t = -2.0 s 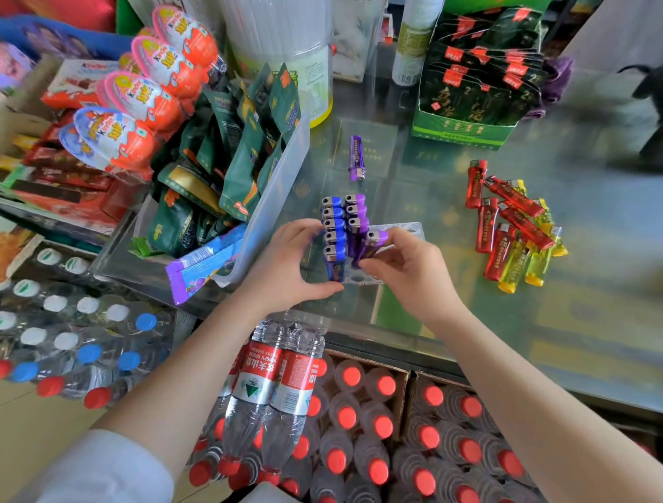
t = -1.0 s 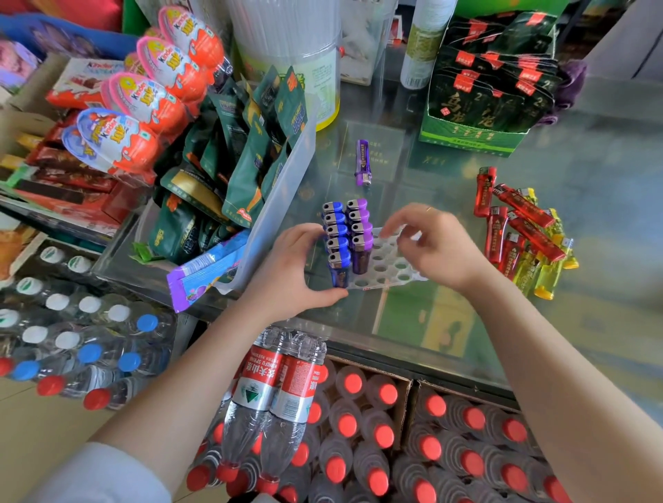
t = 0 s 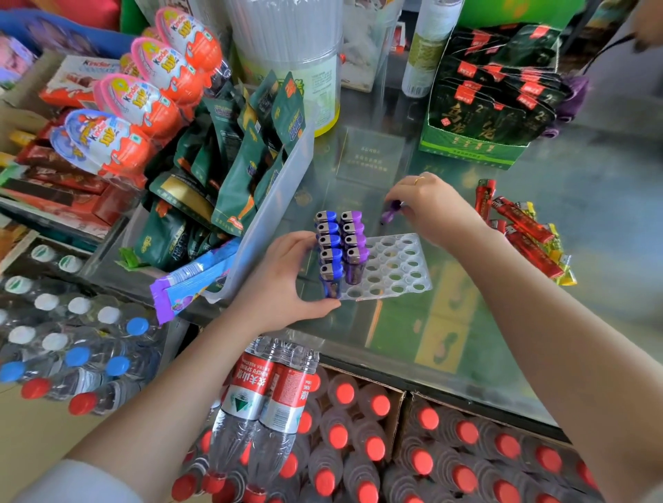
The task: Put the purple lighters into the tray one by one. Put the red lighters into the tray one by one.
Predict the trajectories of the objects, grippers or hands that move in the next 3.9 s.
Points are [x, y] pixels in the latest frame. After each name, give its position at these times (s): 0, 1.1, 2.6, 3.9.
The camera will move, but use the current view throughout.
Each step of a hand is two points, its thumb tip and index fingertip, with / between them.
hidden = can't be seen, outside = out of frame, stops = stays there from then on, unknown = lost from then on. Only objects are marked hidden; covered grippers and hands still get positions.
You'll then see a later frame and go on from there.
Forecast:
purple lighter: [392, 211] [359, 294] [368, 288] [368, 288]
red lighter: [484, 197] [484, 197] [438, 199] [378, 214]
clear plastic lighter tray: [380, 269] [376, 271] [389, 266] [367, 273]
left hand: [338, 300]/[330, 244] [339, 304]/[332, 246] [350, 293]/[346, 240] [332, 296]/[322, 241]
right hand: [409, 205]/[389, 199] [354, 296]/[364, 288] [458, 215]/[451, 198] [360, 229]/[365, 205]

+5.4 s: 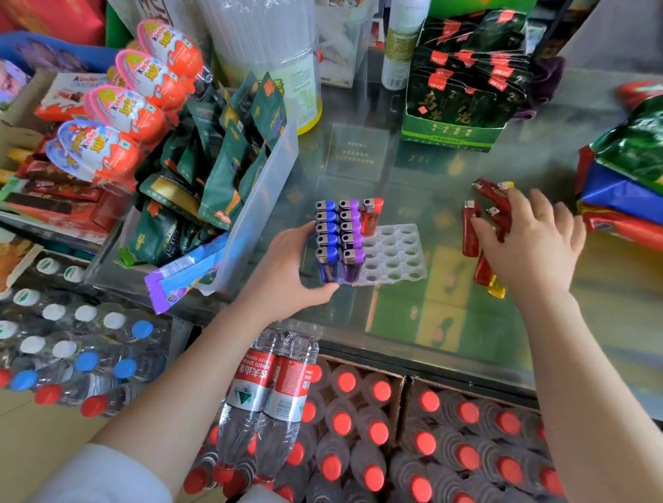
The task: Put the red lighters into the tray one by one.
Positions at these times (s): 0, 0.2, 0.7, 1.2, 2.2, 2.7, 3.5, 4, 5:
red lighter: [470, 228] [458, 226] [431, 214] [392, 196] [333, 239] stops
red lighter: [484, 270] [476, 269] [418, 254] [413, 251] [398, 240] [398, 240] [398, 240] [402, 236] [348, 253]
red lighter: [499, 218] [484, 215] [391, 194] [388, 201] [381, 222] stops
red lighter: [493, 194] [479, 189] [387, 180] [377, 198] stops
yellow lighter: [497, 287] [491, 285] [431, 264] [428, 260] [418, 244] stops
yellow lighter: [506, 187] [492, 183] [391, 165] [371, 170] stops
clear plastic lighter tray: [375, 255] [375, 256] [355, 255] [355, 266] [348, 276] [348, 275] [351, 266] [353, 266] [350, 271]
left hand: [339, 283]/[336, 242] [337, 283]/[335, 244] [319, 286]/[314, 250] [322, 296]/[313, 255] [321, 301]/[302, 245] [321, 301]/[300, 243] [324, 298]/[297, 238] [321, 303]/[297, 238] [322, 298]/[299, 238]
right hand: [478, 219]/[512, 193] [465, 216]/[496, 187] [382, 198]/[394, 177] [386, 194]/[387, 188] [339, 248]/[347, 236] [341, 251]/[349, 239] [429, 209]/[429, 212] [414, 228]/[414, 221] [356, 253]/[358, 233]

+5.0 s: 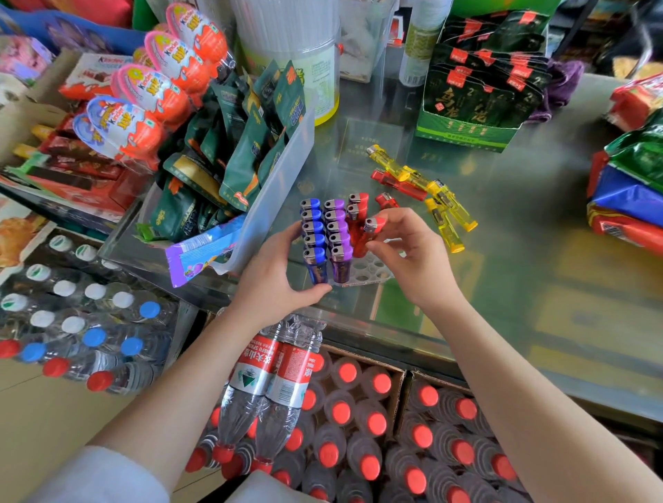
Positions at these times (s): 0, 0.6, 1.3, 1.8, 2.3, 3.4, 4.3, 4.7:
red lighter: [387, 202] [387, 202] [387, 202] [387, 202] [392, 208] [422, 199] [375, 255] [363, 258]
right hand: [368, 242]/[372, 221] [363, 243]/[366, 230] [366, 244]/[365, 232] [408, 220]/[402, 215] [406, 210]/[406, 214] [411, 215]/[408, 208] [368, 265]/[372, 254] [363, 269]/[368, 257]

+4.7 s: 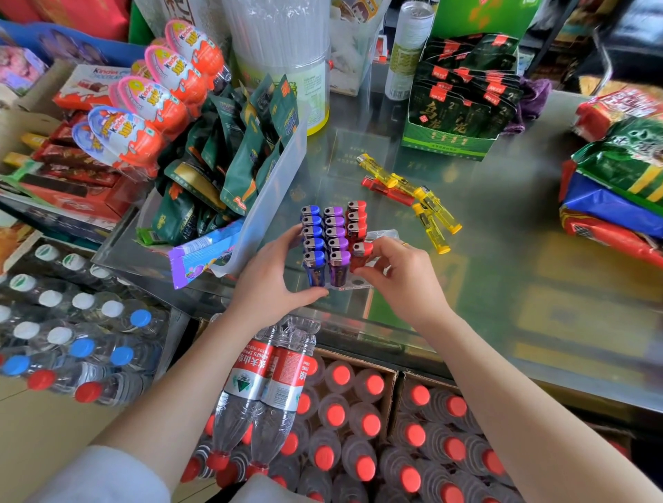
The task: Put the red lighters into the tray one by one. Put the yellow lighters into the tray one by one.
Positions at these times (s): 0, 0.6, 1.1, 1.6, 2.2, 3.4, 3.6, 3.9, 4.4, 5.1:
red lighter: [360, 254] [361, 252] [365, 237] stops
red lighter: [387, 191] [387, 191] [387, 191] [383, 185] [409, 212] [365, 259] [370, 257] [364, 256] [362, 252] [366, 260]
yellow lighter: [431, 228] [431, 228] [431, 228] [431, 228] [431, 228] [431, 228] [431, 228] [431, 228] [431, 228] [406, 221]
right hand: [357, 270]/[362, 259] [358, 270]/[371, 264] [407, 221]/[394, 215] [402, 200]/[400, 192] [400, 226]/[401, 228] [365, 267]/[363, 256] [366, 267]/[366, 257] [364, 268]/[366, 262] [361, 267]/[370, 260] [419, 236]/[410, 218]

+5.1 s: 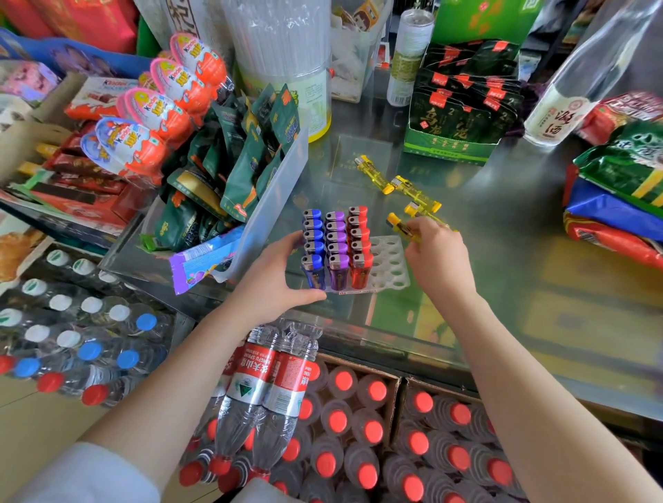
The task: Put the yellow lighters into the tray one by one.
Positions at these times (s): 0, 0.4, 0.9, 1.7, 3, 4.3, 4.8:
yellow lighter: [404, 227] [388, 210] [373, 217] [385, 212] stops
yellow lighter: [425, 215] [425, 215] [425, 215] [422, 213] [381, 229] [368, 209] [368, 209]
yellow lighter: [415, 194] [415, 194] [415, 194] [415, 194] [415, 194] [405, 215] [428, 226]
right hand: [419, 241]/[410, 223] [385, 226]/[383, 213] [372, 233]/[372, 225] [429, 233]/[431, 214] [385, 239]/[376, 226] [407, 216]/[410, 215] [419, 228]/[431, 221]

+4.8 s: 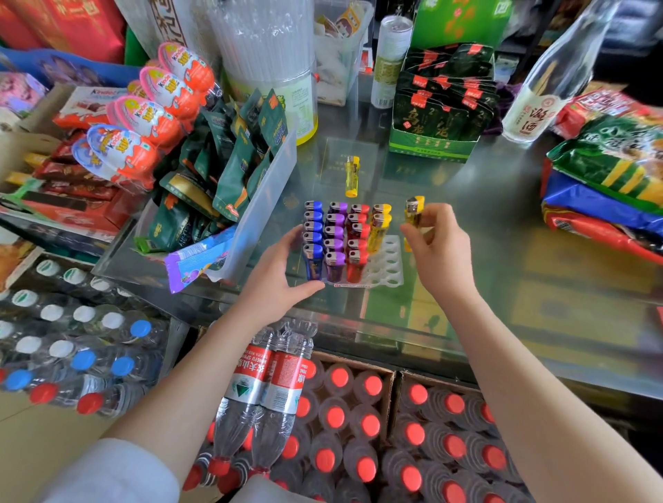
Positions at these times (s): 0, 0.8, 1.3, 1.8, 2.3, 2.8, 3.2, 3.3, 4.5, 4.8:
yellow lighter: [412, 218] [381, 231] [370, 227] [359, 212] stops
yellow lighter: [352, 176] [352, 176] [352, 176] [352, 176] [360, 164] [400, 205] [366, 237] [365, 234] [363, 237] [362, 231]
clear plastic lighter tray: [355, 261] [356, 260] [353, 255] [344, 250] stops
left hand: [325, 281]/[310, 225] [329, 288]/[309, 227] [328, 284]/[304, 222] [318, 280]/[293, 217] [316, 279]/[294, 219] [318, 280]/[297, 217] [320, 278]/[297, 218] [319, 278]/[297, 218] [318, 276]/[299, 219] [320, 272]/[302, 218]
right hand: [405, 222]/[416, 215] [371, 240]/[385, 242] [367, 239]/[379, 236] [373, 187]/[356, 176] [370, 186]/[366, 182] [393, 219]/[395, 212] [362, 249]/[367, 248] [363, 246]/[365, 242] [364, 249]/[372, 248] [362, 245]/[374, 244]

